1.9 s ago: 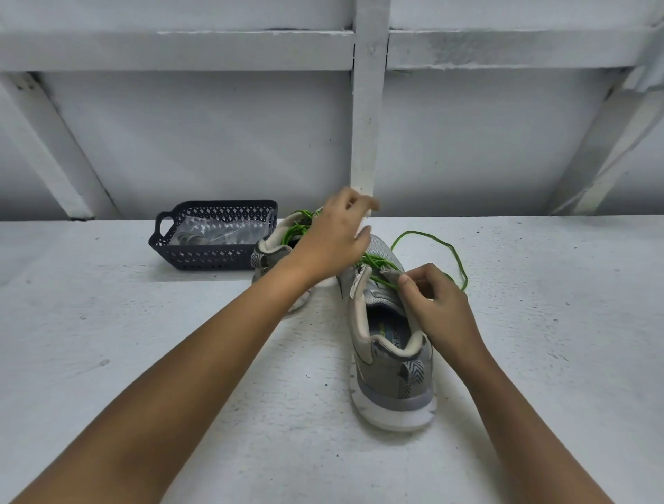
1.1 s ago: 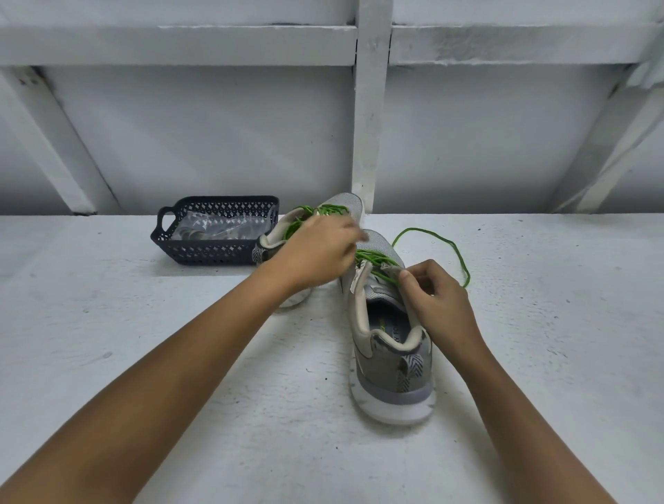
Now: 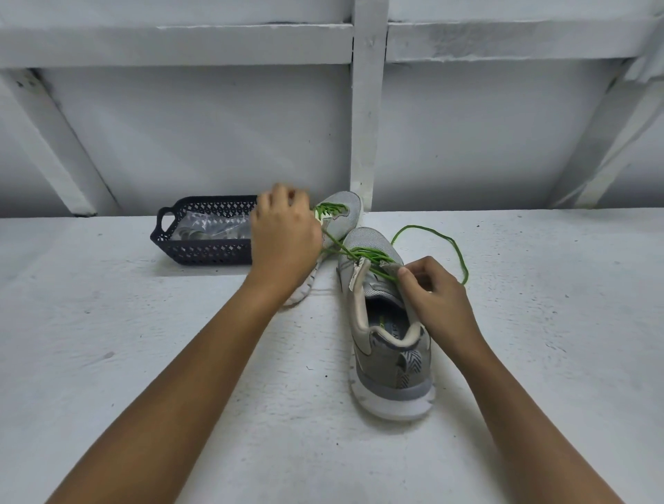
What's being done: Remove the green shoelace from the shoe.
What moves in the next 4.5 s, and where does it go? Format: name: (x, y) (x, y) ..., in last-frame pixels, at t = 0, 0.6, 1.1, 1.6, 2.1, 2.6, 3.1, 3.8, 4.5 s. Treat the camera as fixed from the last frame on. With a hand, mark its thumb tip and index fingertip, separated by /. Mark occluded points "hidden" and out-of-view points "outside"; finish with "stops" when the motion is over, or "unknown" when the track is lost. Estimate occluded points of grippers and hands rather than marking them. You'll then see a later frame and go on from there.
green shoelace: (365, 255) (363, 254) (367, 255) (370, 255) (372, 256) (362, 254) (370, 254) (368, 253) (377, 264)
left hand: (306, 211)/(301, 196) (300, 219)/(296, 216) (344, 241)/(340, 240) (351, 263)/(346, 265) (358, 250)/(359, 248) (316, 241)/(307, 258) (337, 259)/(341, 252) (380, 290)/(379, 271) (369, 290)/(358, 259)
right hand: (400, 265)/(400, 275) (401, 266)/(399, 275) (402, 267)/(400, 276) (401, 267)/(399, 275) (401, 267)/(399, 275) (399, 266)/(398, 278) (394, 259)/(396, 262) (386, 271)/(385, 277) (388, 255)/(388, 258)

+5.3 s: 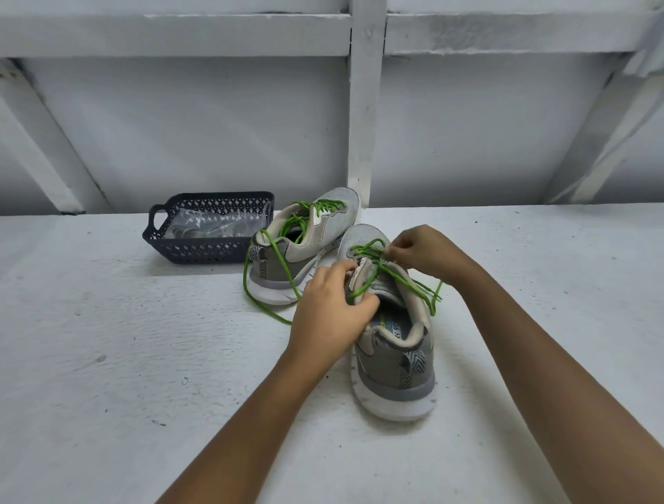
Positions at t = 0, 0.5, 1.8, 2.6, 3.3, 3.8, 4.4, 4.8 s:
green shoelace: (378, 260) (376, 258) (379, 254) (381, 252) (381, 251) (384, 253) (396, 250) (397, 253)
right hand: (382, 247)/(388, 258) (394, 231)/(390, 248) (408, 228)/(403, 238) (393, 236)/(395, 248) (406, 228)/(404, 237) (403, 234)/(399, 241) (429, 216)/(424, 224) (409, 233)/(407, 242)

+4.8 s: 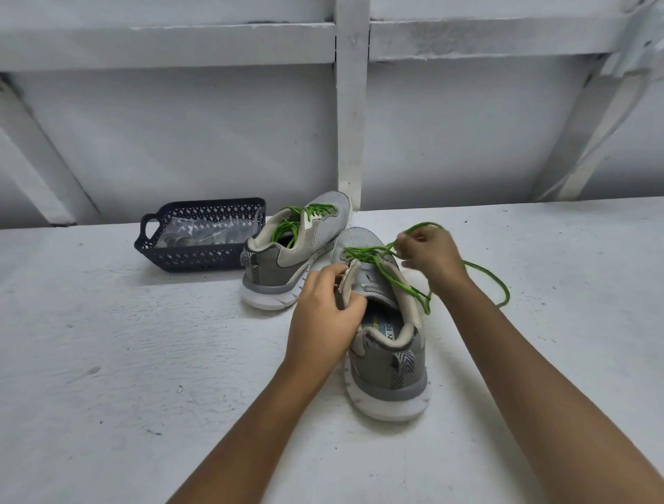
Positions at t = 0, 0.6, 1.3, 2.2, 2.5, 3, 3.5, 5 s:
green shoelace: (388, 255) (394, 255) (398, 244) (399, 244) (392, 248) (390, 255) (374, 254) (371, 255)
left hand: (355, 292)/(350, 263) (354, 292)/(350, 262) (345, 248)/(348, 250) (344, 251)/(345, 252) (342, 228)/(345, 234) (356, 224)/(366, 222) (318, 217)/(324, 221) (335, 221)/(331, 216)
right hand: (399, 234)/(398, 243) (418, 219)/(416, 233) (383, 265)/(384, 267) (387, 261)/(385, 270) (387, 260)/(388, 270) (389, 259)/(388, 271) (389, 259)/(388, 269) (371, 272)/(385, 269)

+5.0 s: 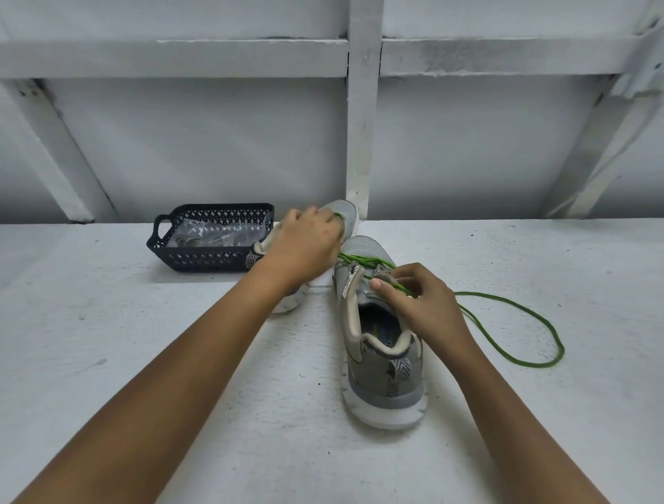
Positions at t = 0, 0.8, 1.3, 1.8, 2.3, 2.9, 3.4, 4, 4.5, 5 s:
left hand: (339, 229)/(337, 224) (331, 257)/(342, 241) (305, 226)/(300, 220) (333, 251)/(330, 249) (337, 272)/(336, 266) (335, 273)/(338, 265) (328, 260)/(336, 246) (317, 274)/(314, 279) (327, 261)/(336, 243) (374, 276)/(367, 270)
right hand: (372, 279)/(386, 277) (382, 287)/(386, 272) (384, 286)/(394, 283) (386, 285)/(395, 282) (385, 284)/(393, 282) (385, 284)/(395, 283) (385, 285)/(394, 283) (382, 276)/(390, 282) (398, 270)/(397, 270) (379, 275)/(373, 278)

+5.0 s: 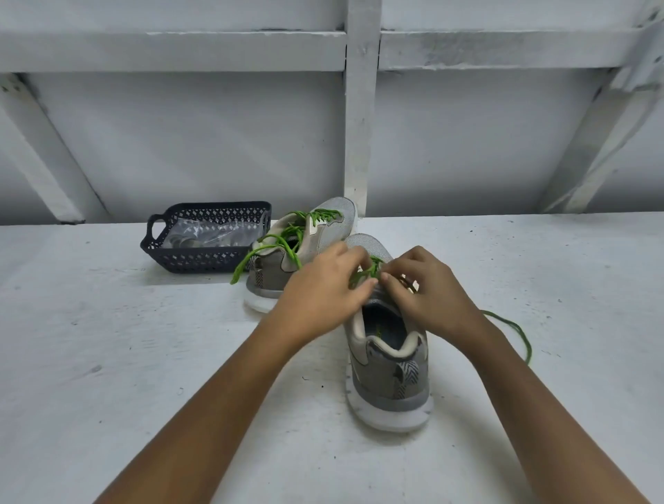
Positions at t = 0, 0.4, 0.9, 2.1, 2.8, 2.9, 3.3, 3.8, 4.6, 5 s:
green shoelace: (371, 269) (382, 267) (383, 267) (382, 264) (381, 265) (382, 264) (381, 264) (380, 262) (398, 255) (395, 257)
left hand: (377, 276)/(370, 269) (372, 293)/(368, 254) (364, 294)/(358, 266) (357, 297)/(355, 270) (357, 297)/(352, 269) (359, 296)/(350, 264) (358, 297)/(359, 268) stops
right hand: (382, 275)/(376, 278) (401, 235)/(387, 242) (386, 246)/(387, 246) (400, 220)/(397, 239) (379, 251)/(384, 265) (392, 241)/(392, 252) (383, 253)/(387, 265) (382, 253)/(390, 267) (429, 211)/(423, 224) (409, 227)/(407, 238)

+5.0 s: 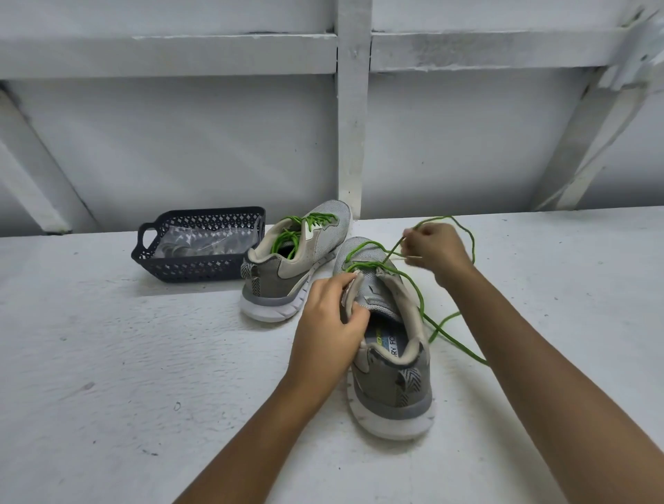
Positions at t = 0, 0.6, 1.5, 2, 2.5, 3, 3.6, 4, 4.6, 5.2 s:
green shoelace: (392, 260) (395, 259) (392, 255) (396, 255) (389, 253) (376, 246) (371, 243) (362, 241) stops
left hand: (356, 302)/(359, 271) (357, 302)/(359, 269) (369, 283)/(363, 281) (355, 246)/(347, 248) (323, 246)/(339, 227) (300, 208)/(301, 208) (328, 249)/(327, 250) (327, 260)/(334, 250) (306, 235)/(314, 200) (301, 223)/(289, 232)
right hand: (405, 229)/(404, 241) (432, 215)/(425, 224) (397, 250)/(402, 278) (386, 284)/(388, 278) stops

